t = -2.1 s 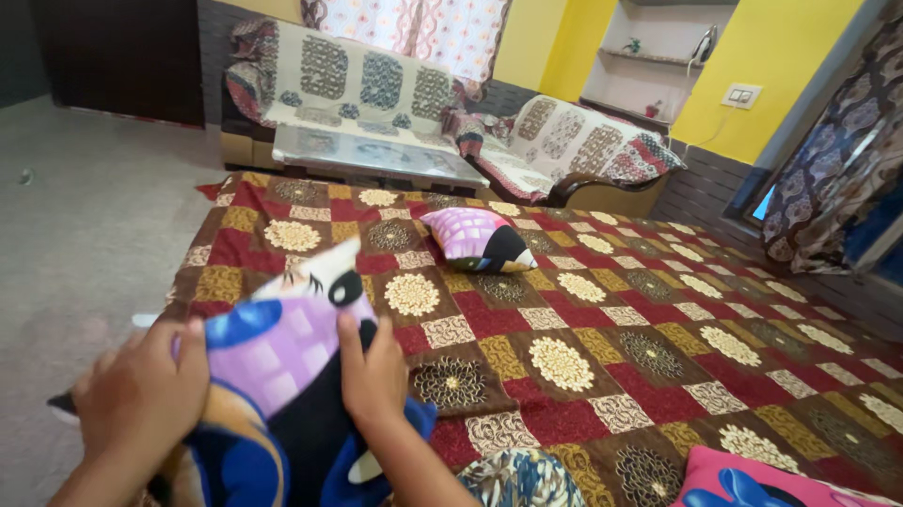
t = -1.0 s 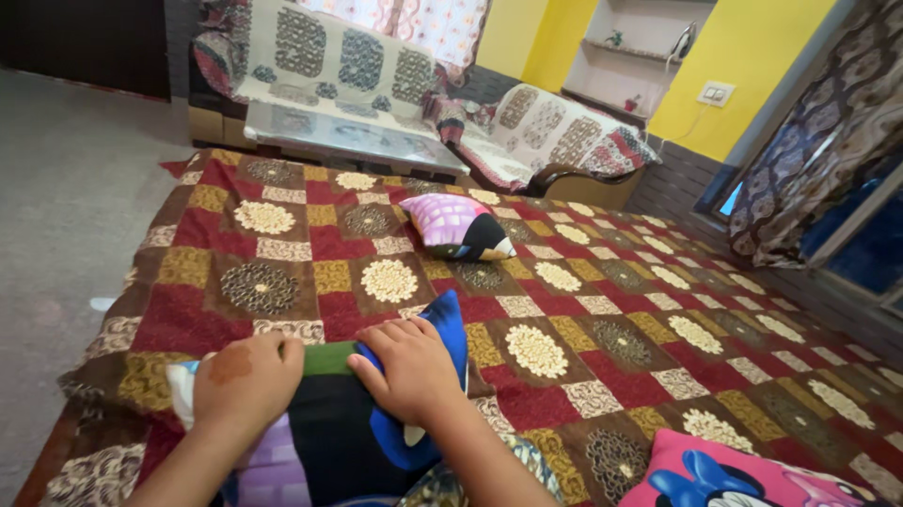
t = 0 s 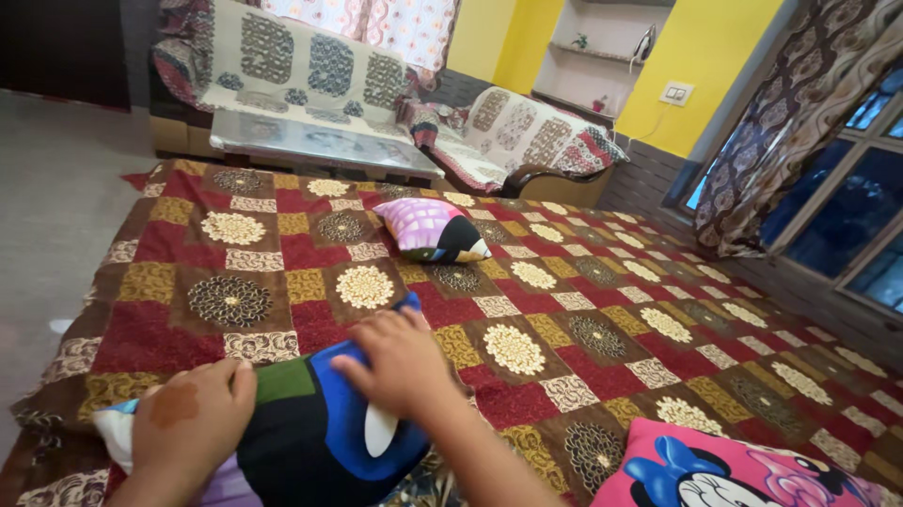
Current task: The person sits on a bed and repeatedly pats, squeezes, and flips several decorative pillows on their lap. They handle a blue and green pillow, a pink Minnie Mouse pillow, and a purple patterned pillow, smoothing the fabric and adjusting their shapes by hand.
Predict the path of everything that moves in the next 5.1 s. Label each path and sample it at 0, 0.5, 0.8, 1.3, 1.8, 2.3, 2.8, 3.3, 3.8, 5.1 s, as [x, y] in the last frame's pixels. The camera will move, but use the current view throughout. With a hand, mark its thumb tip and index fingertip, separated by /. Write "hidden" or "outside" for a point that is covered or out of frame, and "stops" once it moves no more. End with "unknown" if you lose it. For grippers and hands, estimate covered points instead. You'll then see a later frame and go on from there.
blue, purple and green Mickey Mouse pillow: [282, 430] [281, 437] [284, 438] [294, 442] [293, 439] [303, 437] [300, 435] [298, 438] [292, 442] [316, 436]
left hand: [242, 368]/[234, 386] [252, 370]/[235, 387] [252, 373]/[238, 388] [268, 370]/[255, 386] [266, 372]/[253, 390] [286, 372]/[269, 384] [283, 373]/[266, 390] [296, 361]/[294, 333] [335, 383]/[317, 348] [341, 383]/[320, 365]
right hand: [335, 362]/[359, 333] [291, 352]/[321, 321] [293, 393]/[315, 362] [347, 326]/[369, 296] [343, 371]/[366, 350] [328, 344]/[343, 305] [360, 347]/[393, 332] [407, 353]/[417, 339] [386, 359]/[386, 360] [385, 345]/[407, 340]

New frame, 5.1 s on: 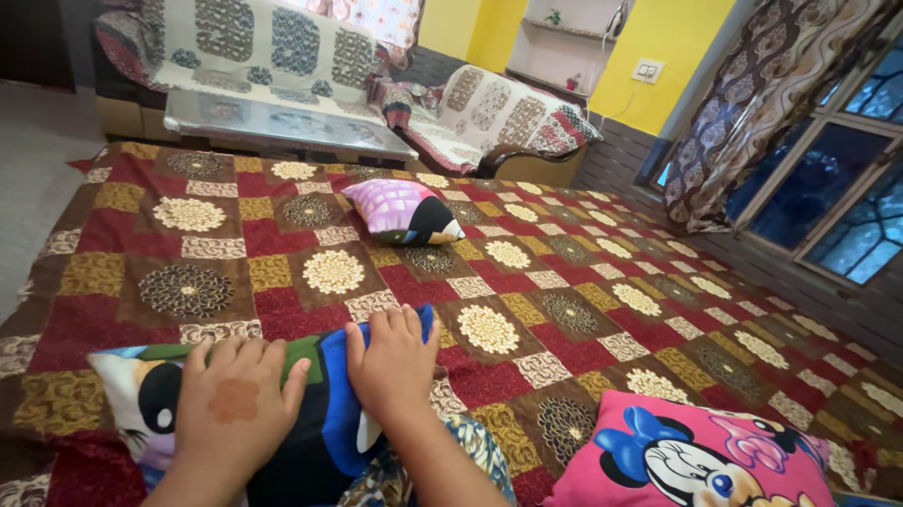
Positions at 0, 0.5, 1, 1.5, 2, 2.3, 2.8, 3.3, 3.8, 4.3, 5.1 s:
blue, purple and green Mickey Mouse pillow: [279, 420] [260, 419] [272, 413] [272, 419] [279, 407] [278, 407] [264, 410] [233, 352] [272, 387] [284, 380] [278, 388]
left hand: [303, 364]/[281, 348] [359, 371]/[345, 330] [249, 332]/[226, 332] [239, 363]/[230, 349] [278, 337]/[271, 306] [348, 349]/[327, 311] [243, 360]/[207, 342] [209, 249]/[159, 221] [262, 274]/[263, 283] [294, 301]/[285, 301] [286, 312]/[281, 304]
right hand: [349, 324]/[373, 318] [345, 340]/[360, 326] [343, 339]/[363, 328] [226, 364]/[239, 349] [331, 343]/[358, 331] [344, 346]/[363, 326] [354, 329]/[417, 297] [309, 230]/[330, 256] [234, 357]/[257, 295] [383, 250]/[408, 228] [386, 238]/[417, 203]

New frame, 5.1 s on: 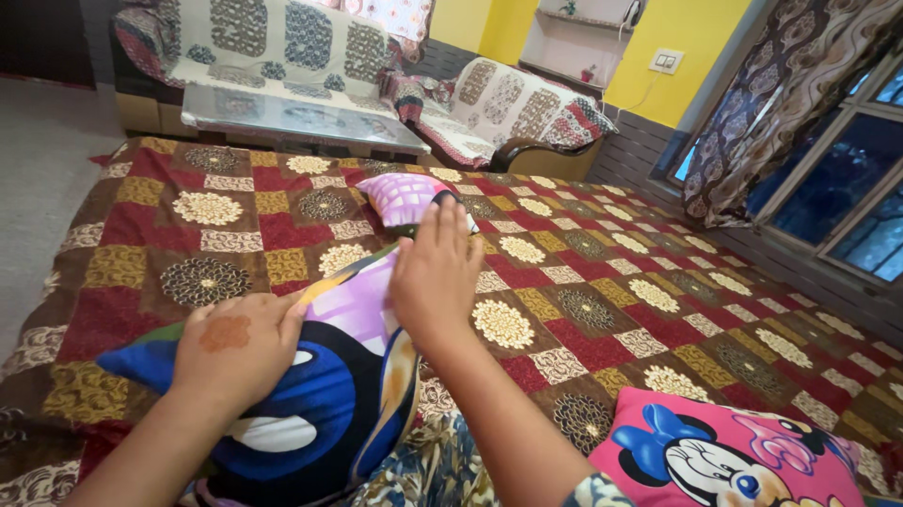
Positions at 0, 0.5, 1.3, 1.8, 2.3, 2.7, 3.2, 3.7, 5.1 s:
blue, purple and green Mickey Mouse pillow: [293, 383] [294, 379] [293, 378] [291, 381] [290, 379] [286, 385] [278, 383] [280, 380] [273, 385]
left hand: [302, 306]/[297, 299] [291, 327]/[292, 311] [292, 327]/[293, 312] [305, 317]/[300, 297] [290, 327]/[283, 312] [300, 318]/[293, 305] [284, 336]/[277, 315] [293, 317]/[291, 298] [331, 305]/[318, 269]
right hand: [402, 235]/[435, 199] [259, 326]/[267, 264] [272, 336]/[278, 274] [340, 310]/[358, 262] [270, 380]/[271, 295] [319, 355]/[323, 280] [247, 382]/[255, 279] [394, 235]/[426, 202] [327, 299]/[343, 298]

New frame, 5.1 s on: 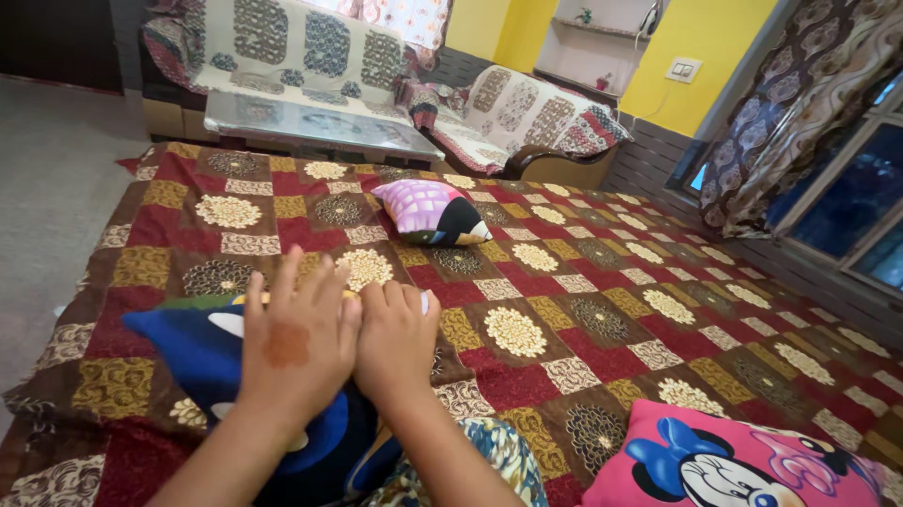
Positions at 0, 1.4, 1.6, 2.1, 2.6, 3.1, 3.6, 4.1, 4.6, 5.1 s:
blue, purple and green Mickey Mouse pillow: [296, 383] [296, 380] [303, 383] [305, 378] [291, 382] [282, 357] [295, 403] stops
left hand: [353, 307]/[340, 272] [255, 283]/[194, 260] [304, 274]/[291, 221] [322, 316]/[311, 310] [285, 305]/[270, 318] [256, 202]/[220, 155] [274, 323]/[267, 338] [284, 334]/[272, 346] stops
right hand: [348, 302]/[364, 301] [371, 312]/[385, 309] [371, 312]/[386, 311] [324, 318]/[332, 269] [415, 303]/[413, 318] [257, 287]/[295, 276] [260, 399]/[270, 349] [411, 296]/[439, 276] [310, 367]/[324, 320] [340, 332]/[375, 279]

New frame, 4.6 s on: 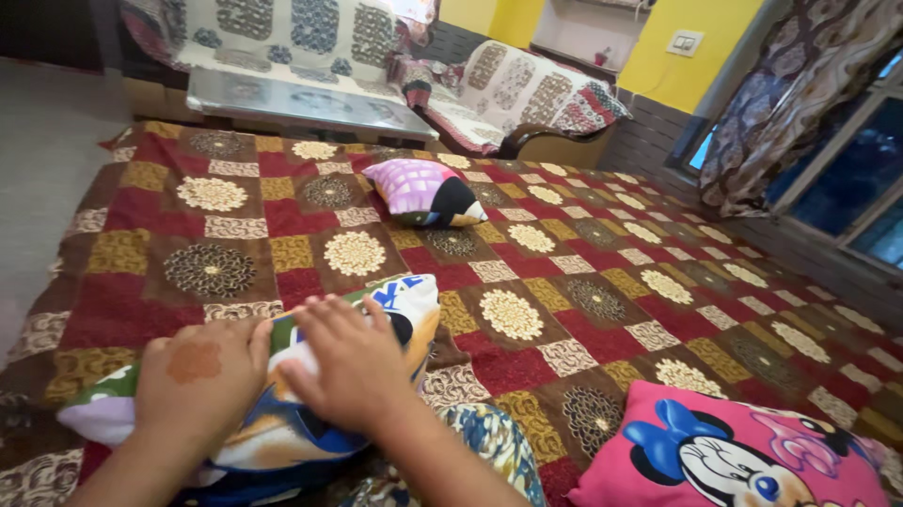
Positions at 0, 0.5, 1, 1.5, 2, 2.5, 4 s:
blue, purple and green Mickey Mouse pillow: [271, 394] [266, 394] [266, 399] [262, 400] [260, 403] [241, 406] [263, 394]
left hand: [262, 331]/[248, 341] [259, 329]/[246, 340] [256, 329]/[246, 336] [245, 349]/[237, 345] [253, 332]/[240, 337] [346, 342]/[342, 295] [238, 322]/[202, 261]
right hand: [287, 361]/[301, 309] [319, 322]/[356, 264] [397, 296]/[422, 262] [230, 425]/[243, 328] [388, 286]/[422, 251] [323, 338]/[329, 295] [341, 328]/[356, 298]

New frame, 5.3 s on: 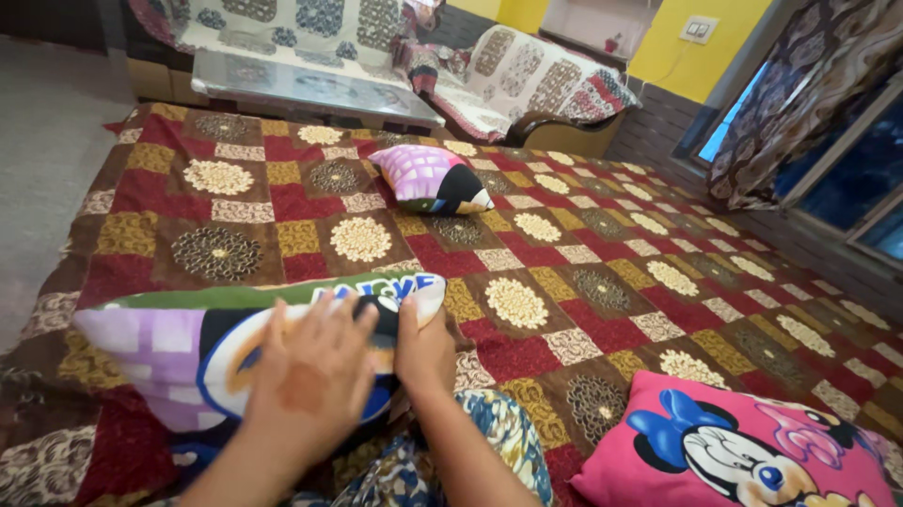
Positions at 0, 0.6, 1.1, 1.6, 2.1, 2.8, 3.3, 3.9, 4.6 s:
blue, purple and green Mickey Mouse pillow: [268, 373] [271, 369] [281, 364] [280, 365] [280, 360] [266, 347] [260, 350] [255, 358] [257, 361]
left hand: [369, 366]/[367, 309] [267, 324]/[229, 278] [264, 343]/[244, 290] [272, 327]/[232, 276] [320, 352]/[293, 284] [272, 318]/[231, 258] [256, 356]/[243, 302] [257, 410]/[249, 348] [279, 368]/[258, 312]
right hand: [408, 299]/[429, 307] [399, 299]/[436, 299] [246, 366]/[255, 295] [348, 302]/[372, 267] [361, 321]/[378, 287] [331, 326]/[342, 295] [250, 317]/[272, 260] [313, 334]/[350, 317] [355, 330]/[386, 326]

